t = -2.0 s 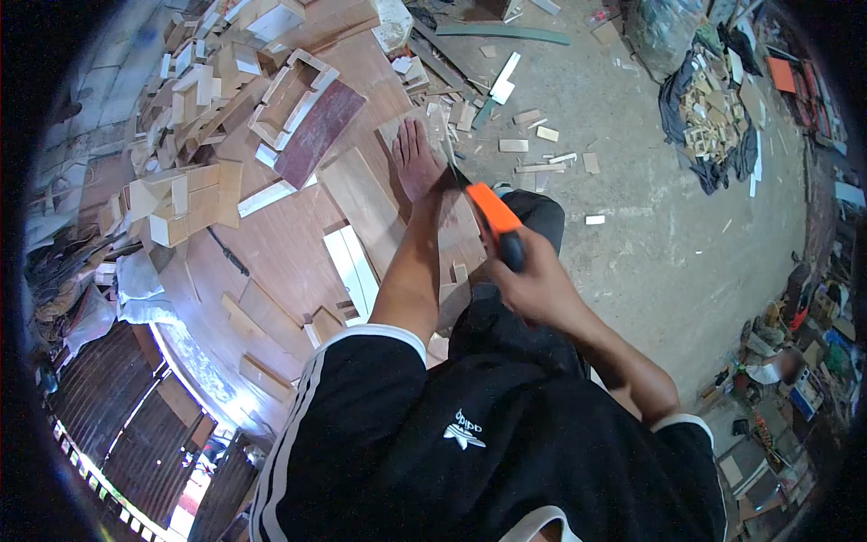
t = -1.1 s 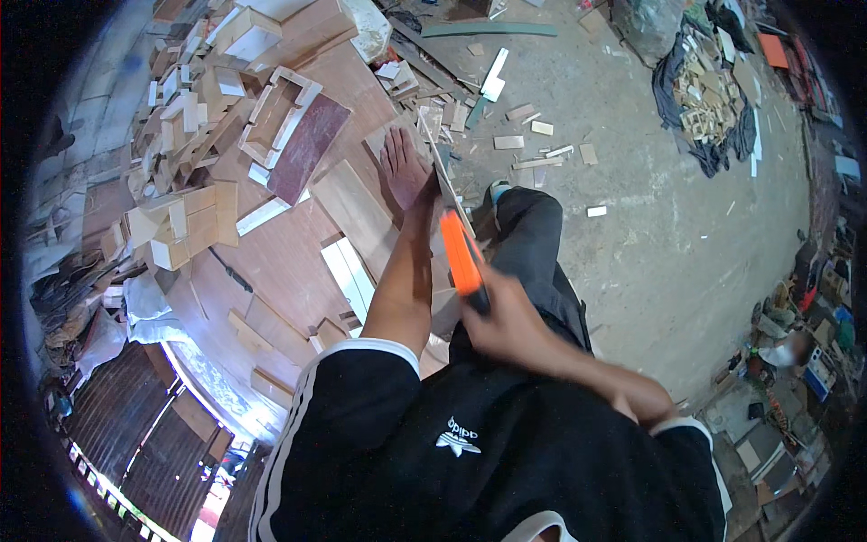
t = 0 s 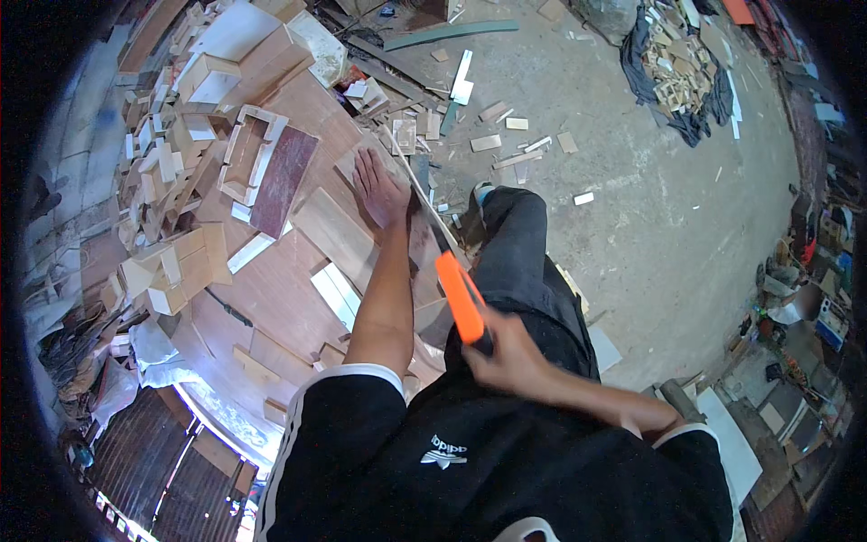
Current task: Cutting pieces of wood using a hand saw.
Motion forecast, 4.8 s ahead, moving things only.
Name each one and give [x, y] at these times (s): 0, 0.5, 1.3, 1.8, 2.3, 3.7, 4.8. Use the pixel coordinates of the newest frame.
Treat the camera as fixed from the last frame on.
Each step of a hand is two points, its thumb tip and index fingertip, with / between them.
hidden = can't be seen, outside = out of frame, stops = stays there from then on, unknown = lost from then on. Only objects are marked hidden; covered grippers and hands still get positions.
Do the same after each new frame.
hand saw with orange and black handle: [452, 278] [450, 269] [422, 192] [433, 189] [436, 188] [446, 274] [441, 205]
rectangular plywood board: [386, 192] [383, 196] [391, 186] [396, 183] [406, 176] [383, 195] [404, 177]
left hand: [390, 171]/[370, 148] [387, 173]/[366, 148] [398, 168]/[377, 142] [406, 164]/[385, 138] [416, 157]/[395, 131] [388, 171]/[368, 147] [414, 160]/[395, 133]
right hand: [459, 339]/[455, 310] [464, 330]/[461, 305] [427, 236]/[430, 218] [443, 232]/[446, 222] [444, 231]/[446, 222] [459, 336]/[452, 309] [451, 253]/[446, 232]

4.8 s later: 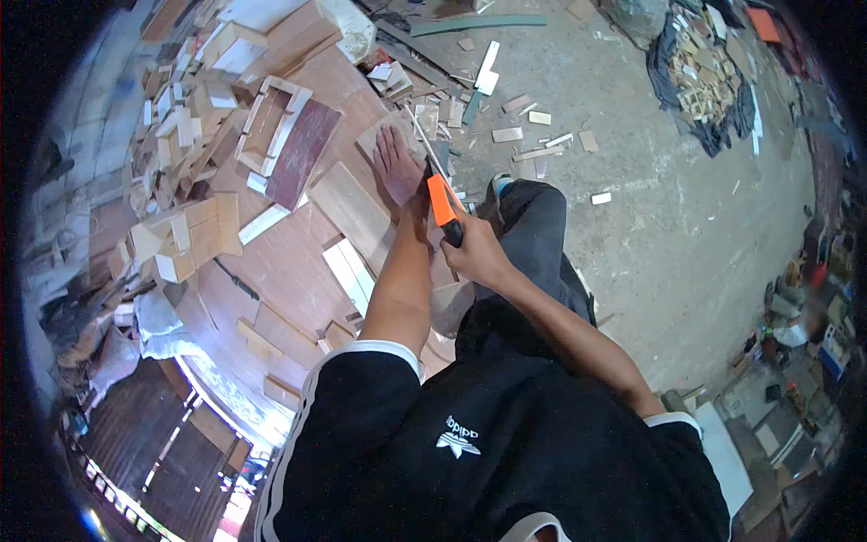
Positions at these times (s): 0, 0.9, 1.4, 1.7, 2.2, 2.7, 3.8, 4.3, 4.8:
hand saw with orange and black handle: [439, 196] [433, 213] [438, 170] [417, 186] [441, 228] [447, 228] [433, 183] [440, 217] [438, 213]
rectangular plywood board: [402, 169] [389, 178] [400, 169] [385, 179] [386, 183] [381, 184] [396, 173] [393, 175] [390, 181]
left hand: [412, 152]/[392, 125] [395, 155]/[377, 132] [419, 148]/[389, 125] [402, 160]/[373, 138] [394, 167]/[370, 143] [388, 164]/[364, 142] [406, 151]/[384, 127] [401, 155]/[382, 131] [398, 160]/[374, 136]
right hand: [449, 245]/[444, 224] [444, 270]/[443, 248] [441, 199]/[435, 178] [428, 238]/[428, 222] [454, 282]/[447, 266] [461, 286]/[450, 254] [445, 230]/[438, 210] [447, 267]/[446, 243] [448, 258]/[438, 228]

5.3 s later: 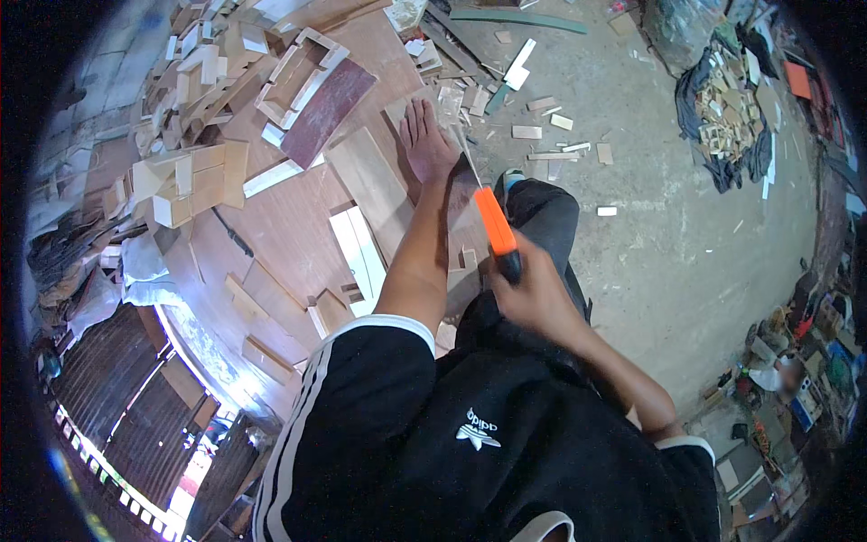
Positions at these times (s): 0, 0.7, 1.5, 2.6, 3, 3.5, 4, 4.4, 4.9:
hand saw with orange and black handle: [490, 214] [474, 193] [500, 244] [536, 199] [556, 196] [552, 213] [532, 196] [501, 207] [500, 206]
rectangular plywood board: [431, 148] [438, 141] [433, 148] [434, 135] [453, 99] [449, 113] [441, 133] [437, 142] [440, 150]
left hand: [443, 135]/[425, 104] [451, 124]/[436, 94] [442, 126]/[424, 97] [423, 99]/[401, 74] [448, 69]/[416, 35] [452, 91]/[419, 59] [435, 83]/[416, 60] [416, 92]/[399, 71] [440, 128]/[415, 104]
right hand: [495, 268]/[491, 251] [480, 241]/[477, 211] [506, 299]/[501, 271] [538, 260]/[539, 238] [539, 269]/[547, 246] [540, 280]/[547, 261] [530, 249]/[533, 231] [500, 260]/[504, 249] [496, 262]/[500, 238]

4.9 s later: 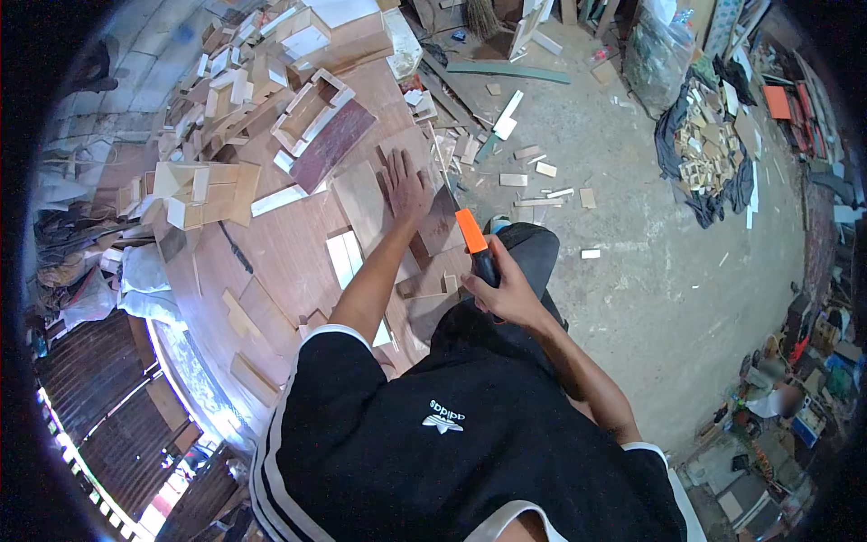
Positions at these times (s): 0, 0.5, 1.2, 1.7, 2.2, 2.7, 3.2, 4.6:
hand saw with orange and black handle: [467, 226] [451, 172] [428, 159] [449, 165] [440, 172] [452, 165] [459, 184] [448, 229]
right hand: [464, 275]/[468, 255] [442, 171]/[448, 175] [424, 165]/[429, 173] [429, 177]/[434, 183] [431, 181]/[438, 183] [437, 179]/[440, 178] [453, 210]/[457, 207] [455, 275]/[453, 265]

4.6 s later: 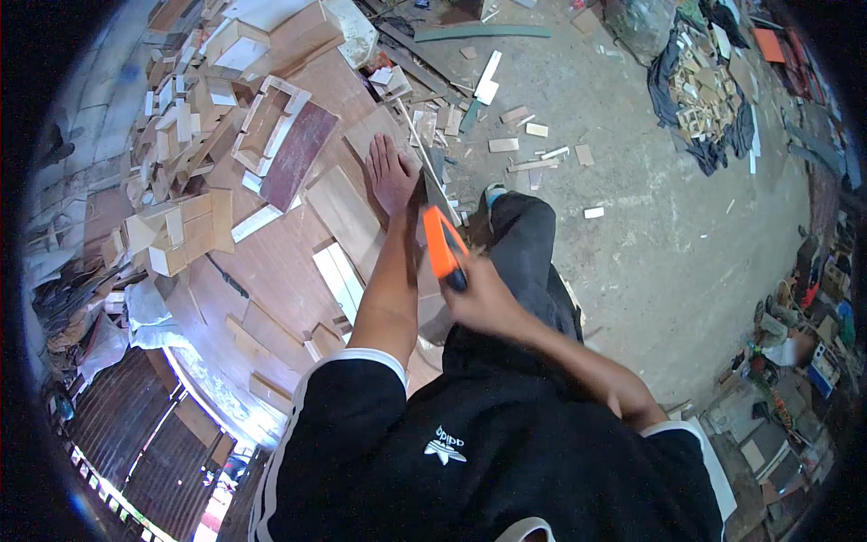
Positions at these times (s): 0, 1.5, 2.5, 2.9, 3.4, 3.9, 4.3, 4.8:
hand saw with orange and black handle: [435, 234] [439, 170] [442, 163] [438, 181] [444, 178] [439, 172] [440, 190] [444, 172]
right hand: [450, 285]/[446, 273] [443, 217]/[443, 209] [447, 205]/[448, 201] [441, 224]/[446, 219] [444, 224]/[448, 221] [445, 209]/[450, 208] [451, 233]/[454, 229] [448, 212]/[453, 209]

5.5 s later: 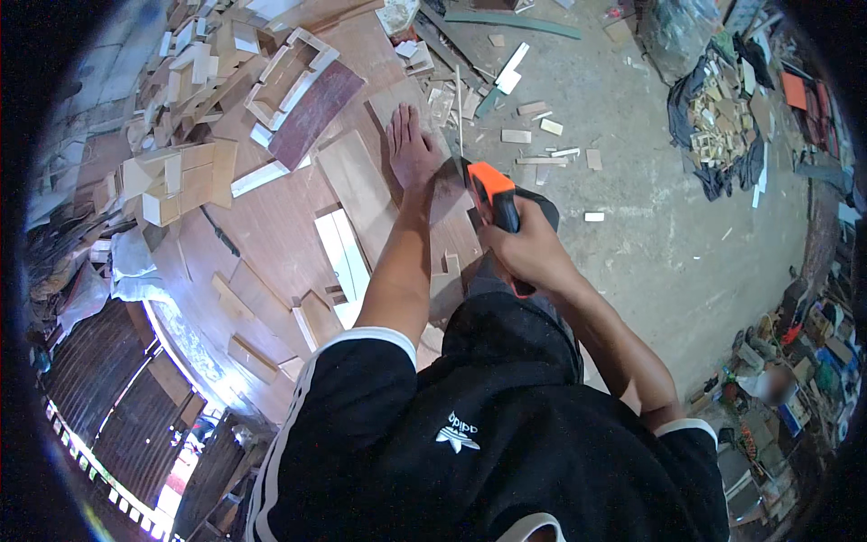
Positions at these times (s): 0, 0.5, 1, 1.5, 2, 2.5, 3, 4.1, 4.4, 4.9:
hand saw with orange and black handle: [485, 180] [480, 179] [489, 186] [536, 173] [515, 193] [486, 167] [466, 141] [447, 137] [459, 135] [460, 138]
rectangular plywood board: [416, 146] [423, 141] [434, 138] [427, 143] [428, 142] [424, 145] [421, 146] [414, 151] [422, 147] [421, 145]
left hand: [425, 132]/[413, 103] [429, 130]/[414, 102] [440, 125]/[431, 98] [432, 128]/[421, 101] [435, 130]/[423, 100] [448, 139]/[431, 109] stops
right hand: [478, 228]/[480, 228] [478, 225]/[479, 222] [479, 216]/[480, 216] [523, 221]/[533, 218] [505, 229]/[514, 208] [480, 197]/[482, 182] [446, 162]/[450, 154] [442, 150]/[444, 152] [442, 153]/[443, 155] [444, 160]/[445, 158]

